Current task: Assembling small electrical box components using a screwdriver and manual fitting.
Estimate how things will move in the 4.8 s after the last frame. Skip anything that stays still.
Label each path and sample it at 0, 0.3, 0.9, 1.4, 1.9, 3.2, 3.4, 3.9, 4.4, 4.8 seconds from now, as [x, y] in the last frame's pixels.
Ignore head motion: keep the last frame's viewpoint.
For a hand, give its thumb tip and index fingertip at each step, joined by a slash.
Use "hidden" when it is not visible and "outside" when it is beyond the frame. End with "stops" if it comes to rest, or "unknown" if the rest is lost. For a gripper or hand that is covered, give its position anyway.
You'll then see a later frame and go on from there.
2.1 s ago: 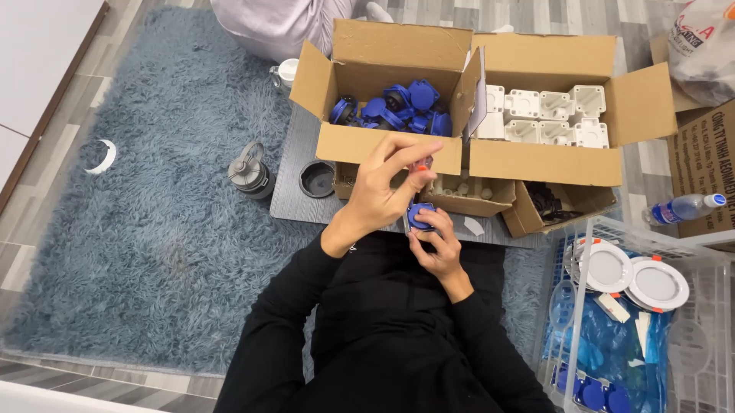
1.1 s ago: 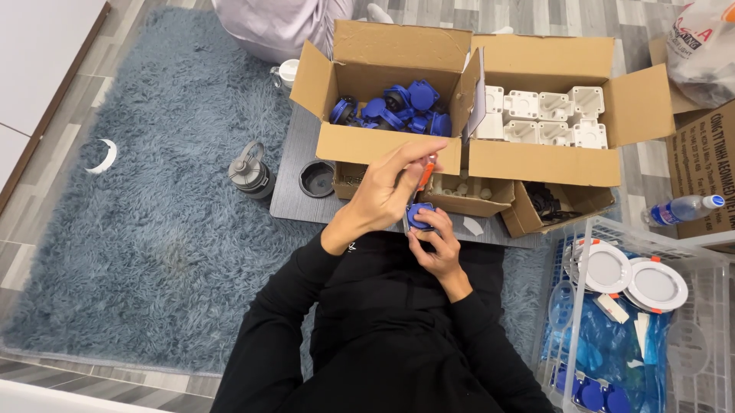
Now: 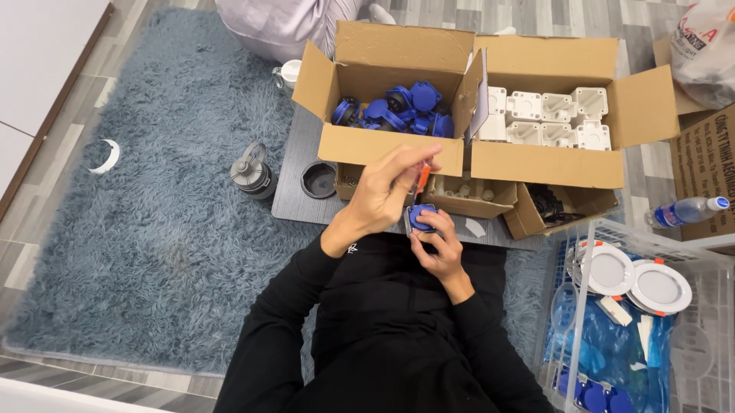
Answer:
orange-handled screwdriver: [421, 185] [420, 183] [418, 179] [416, 184] [419, 182] [415, 176] [417, 175] [415, 176] [414, 169] [414, 177]
left hand: [417, 169]/[440, 147] [417, 167]/[438, 139] [433, 178]/[436, 143] [415, 169]/[434, 142] [416, 168]/[440, 143] [415, 170]/[435, 138] [422, 175]/[431, 140] [430, 175]/[434, 139] [426, 170]/[428, 134] [436, 184]/[428, 136]

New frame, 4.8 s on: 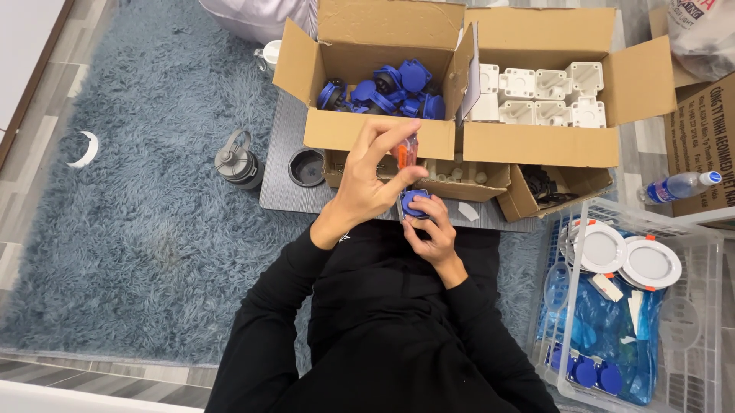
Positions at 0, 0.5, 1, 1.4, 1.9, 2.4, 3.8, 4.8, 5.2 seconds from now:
orange-handled screwdriver: [407, 163] [407, 163] [411, 157] [407, 168] [408, 173] [432, 293] hidden hidden hidden
assembled blue socket with white box: [415, 204] [415, 206] [414, 209] [414, 214] [413, 217] [414, 206] [407, 252] [411, 255] [410, 257]
left hand: [429, 169]/[420, 118] [424, 164]/[422, 125] [413, 160]/[421, 122] [417, 177]/[411, 137] [414, 182]/[417, 152] [425, 293]/[453, 286] [405, 267]/[407, 231] [405, 275]/[408, 231] [405, 264]/[408, 232]
right hand: [402, 219]/[406, 218] [402, 220]/[406, 219] [403, 223]/[408, 225] [405, 230]/[409, 234] [405, 229]/[408, 230] [405, 220]/[419, 205] [410, 267]/[418, 233] [416, 268]/[420, 238] [410, 278]/[419, 240]

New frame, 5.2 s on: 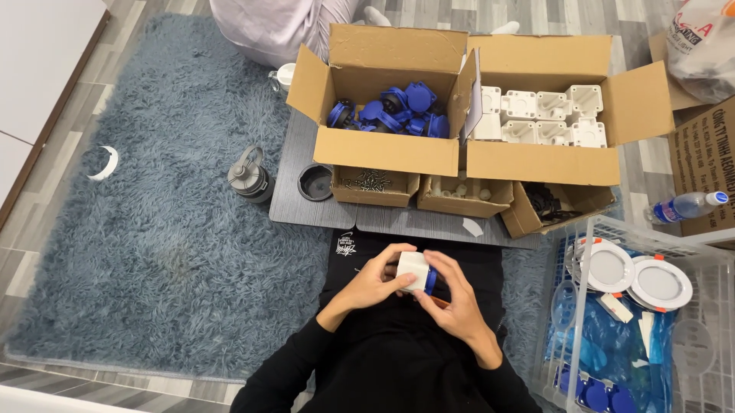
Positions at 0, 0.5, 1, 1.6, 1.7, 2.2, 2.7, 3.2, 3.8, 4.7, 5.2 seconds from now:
assembled blue socket with white box: [416, 273] [415, 272] [423, 275] [424, 275] [426, 279] [421, 280] [428, 275] [425, 277] [427, 277] [436, 280] [648, 281]
left hand: [411, 280]/[414, 249] [407, 270]/[417, 252] [421, 300]/[422, 251] [420, 298]/[421, 253] [422, 305]/[425, 257] [413, 279]/[420, 256] [424, 295]/[420, 246] [420, 289]/[422, 257] [423, 293]/[422, 252] [427, 298]/[435, 262] [406, 266]/[407, 243]
right hand: [416, 294]/[426, 257] [419, 294]/[427, 260] [423, 292]/[433, 254] [422, 298]/[440, 247] [439, 282]/[437, 247] [416, 299]/[424, 270] [421, 292]/[434, 252] [425, 291]/[435, 252] [420, 294]/[432, 260] [443, 288]/[444, 258] [630, 296]/[670, 274]

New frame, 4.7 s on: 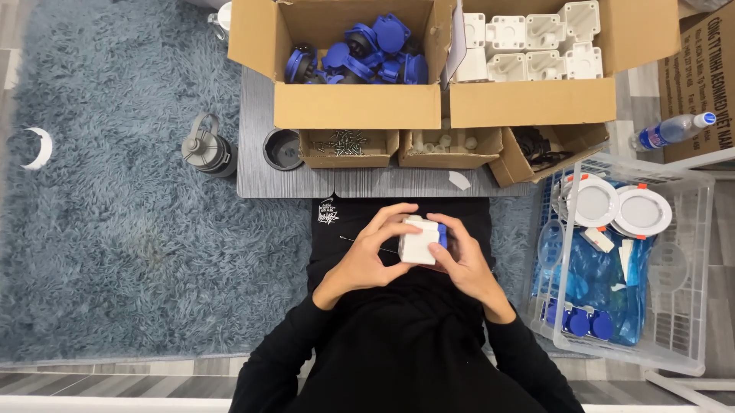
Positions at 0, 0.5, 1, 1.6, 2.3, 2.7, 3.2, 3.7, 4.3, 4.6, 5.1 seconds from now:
assembled blue socket with white box: [423, 241] [648, 211] outside [617, 328] hidden hidden hidden hidden [604, 330] stops
blue flip-lid socket with black back: [362, 40] [362, 40] [362, 40] [362, 40] [362, 40] [342, 36] [336, 25] [311, 75] [368, 197] [370, 190] [368, 185]
black rubber gasket: hidden hidden hidden hidden hidden hidden hidden hidden [467, 187] [437, 198] [410, 206]
left hand: [416, 263]/[421, 227] [390, 230]/[390, 207] [399, 230]/[395, 205] [396, 259]/[404, 222] [347, 80]/[339, 37] [360, 71]/[333, 21] [351, 37]/[348, 4] [345, 105]/[348, 60] [380, 214]/[374, 186] [378, 205]/[376, 177] [384, 209]/[378, 181]
right hand: [430, 249]/[430, 217] [621, 239]/[665, 215] [712, 300]/outside [613, 316]/[616, 312] [549, 170]/[548, 151] [502, 145]/[503, 148] [508, 146]/[513, 129] [522, 151]/[519, 141] [488, 190]/[490, 184] [455, 202]/[455, 193] [427, 211]/[426, 202]

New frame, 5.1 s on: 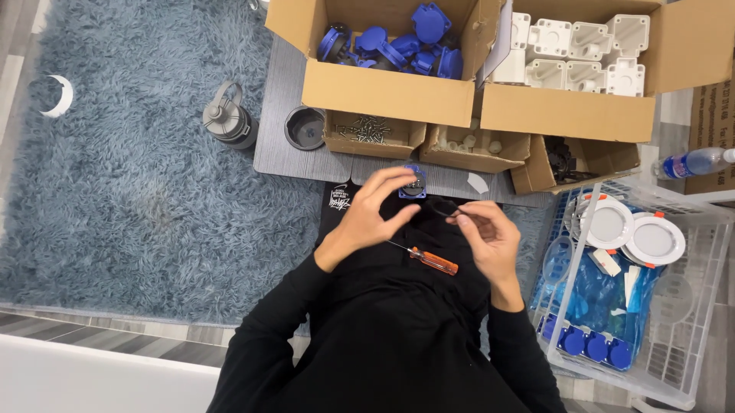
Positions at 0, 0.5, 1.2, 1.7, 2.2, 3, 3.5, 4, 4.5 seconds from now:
blue flip-lid socket with black back: [411, 184] [412, 189] [412, 189] [412, 189] [412, 189] [413, 196] stops
black rubber gasket: [444, 208] [434, 221] [430, 232] [423, 220] [413, 205] [414, 197] stops
left hand: [418, 208]/[417, 179] [419, 221]/[428, 215] [420, 231]/[422, 230] [407, 221]/[416, 226] [396, 200]/[410, 198] [399, 205]/[406, 203] [398, 203]/[408, 202] [402, 213]/[406, 209] [399, 214]/[402, 214]
right hand: [461, 216]/[461, 206] [444, 225]/[448, 212] [437, 234]/[441, 231] [434, 228]/[434, 229] [428, 198]/[429, 190] [425, 209]/[427, 202] [426, 203]/[425, 201] [429, 210]/[426, 209] [432, 213]/[427, 212]

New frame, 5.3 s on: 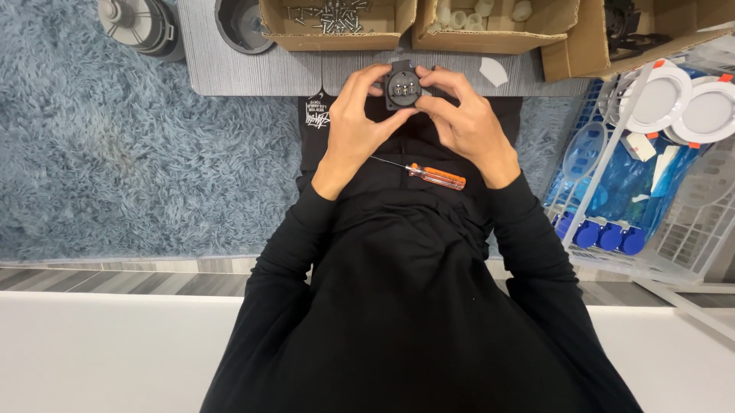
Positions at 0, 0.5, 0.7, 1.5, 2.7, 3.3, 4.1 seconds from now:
blue flip-lid socket with black back: [403, 87] [404, 88] [405, 89] [388, 101] [433, 159] [429, 155] [376, 121]
black rubber gasket: [403, 87] [402, 88] [403, 89] [387, 101] hidden hidden hidden
white plastic mounting box: hidden hidden hidden hidden [449, 139] [451, 153] [401, 116]
left hand: [411, 109]/[389, 68] [413, 103]/[391, 53] [412, 109]/[392, 50] [401, 124]/[373, 71] [442, 180]/[452, 129] [435, 183]/[447, 136] [393, 110]/[397, 84]
right hand: [424, 107]/[418, 104] [432, 101]/[420, 97] outside/[546, 1] unknown

